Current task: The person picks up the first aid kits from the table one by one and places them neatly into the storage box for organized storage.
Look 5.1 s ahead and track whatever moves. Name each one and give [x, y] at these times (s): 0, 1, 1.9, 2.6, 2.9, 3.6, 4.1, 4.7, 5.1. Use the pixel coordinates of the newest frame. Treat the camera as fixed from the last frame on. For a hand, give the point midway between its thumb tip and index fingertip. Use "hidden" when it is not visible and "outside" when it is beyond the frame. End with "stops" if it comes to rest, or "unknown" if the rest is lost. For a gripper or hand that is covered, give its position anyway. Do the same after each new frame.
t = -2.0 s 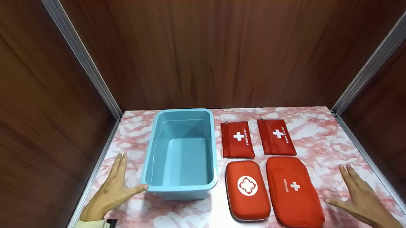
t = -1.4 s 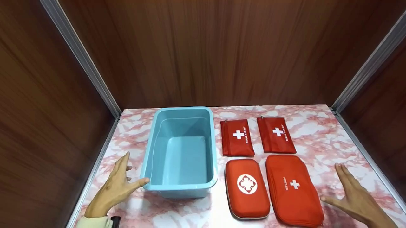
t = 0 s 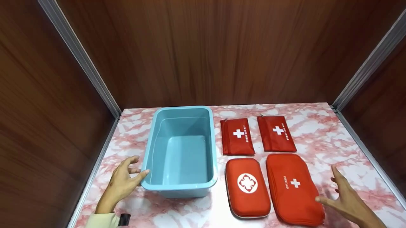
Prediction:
right hand: [326, 179] [321, 179] [316, 182] [316, 183] [315, 183] [313, 185] [313, 185] [313, 188] [315, 194]

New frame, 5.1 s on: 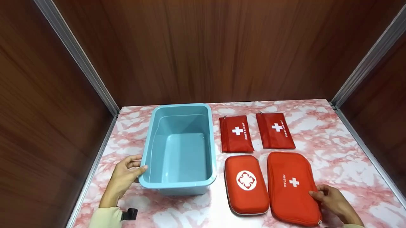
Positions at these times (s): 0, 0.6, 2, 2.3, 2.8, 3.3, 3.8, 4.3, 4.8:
large red zippered first aid bag: [294, 187] [292, 187] [290, 185] [289, 184] [292, 178] [291, 172] [291, 167] [287, 162] [284, 158]
right hand: [313, 190] [312, 186] [310, 180] [310, 178] [314, 175] [315, 170] [315, 166] [312, 162] [309, 159]

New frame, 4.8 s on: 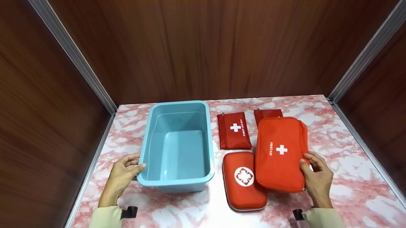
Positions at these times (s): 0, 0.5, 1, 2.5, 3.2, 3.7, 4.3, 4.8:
large red zippered first aid bag: [282, 154] [279, 151] [275, 150] [269, 144] [266, 143] [263, 141] [260, 140] [258, 139]
right hand: [307, 155] [304, 152] [300, 150] [293, 144] [291, 142] [287, 140] [284, 138] [282, 137]

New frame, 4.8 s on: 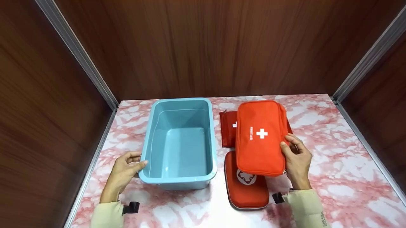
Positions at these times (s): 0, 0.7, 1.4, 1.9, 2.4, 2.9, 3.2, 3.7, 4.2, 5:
large red zippered first aid bag: [261, 137] [258, 136] [255, 136] [255, 136] [255, 136] [253, 135] [251, 135] [246, 136] [242, 135] [236, 132]
right hand: [286, 136] [283, 135] [280, 134] [279, 133] [280, 134] [278, 133] [276, 133] [271, 132] [266, 131] [262, 126]

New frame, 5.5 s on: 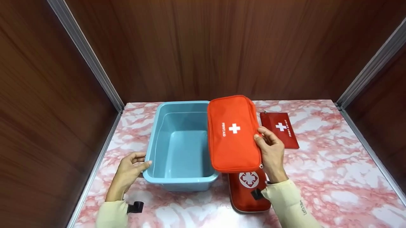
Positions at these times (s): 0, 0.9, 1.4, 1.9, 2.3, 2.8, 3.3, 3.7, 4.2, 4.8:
large red zippered first aid bag: [234, 134] [221, 135] [212, 136] [205, 137] [204, 139] [202, 140] [183, 156] stops
right hand: [259, 129] [244, 129] [238, 130] [232, 130] [230, 131] [227, 130] [229, 129] [233, 130] [237, 131] [240, 131]

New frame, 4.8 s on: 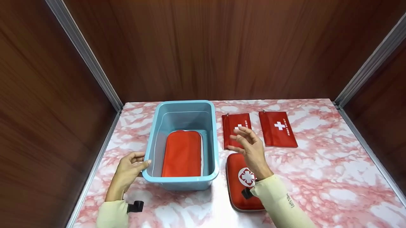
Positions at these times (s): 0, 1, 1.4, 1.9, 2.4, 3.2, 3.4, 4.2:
right hand: [240, 130] [247, 126] [249, 126] [252, 125] [255, 126] [261, 129] [262, 130] [259, 138]

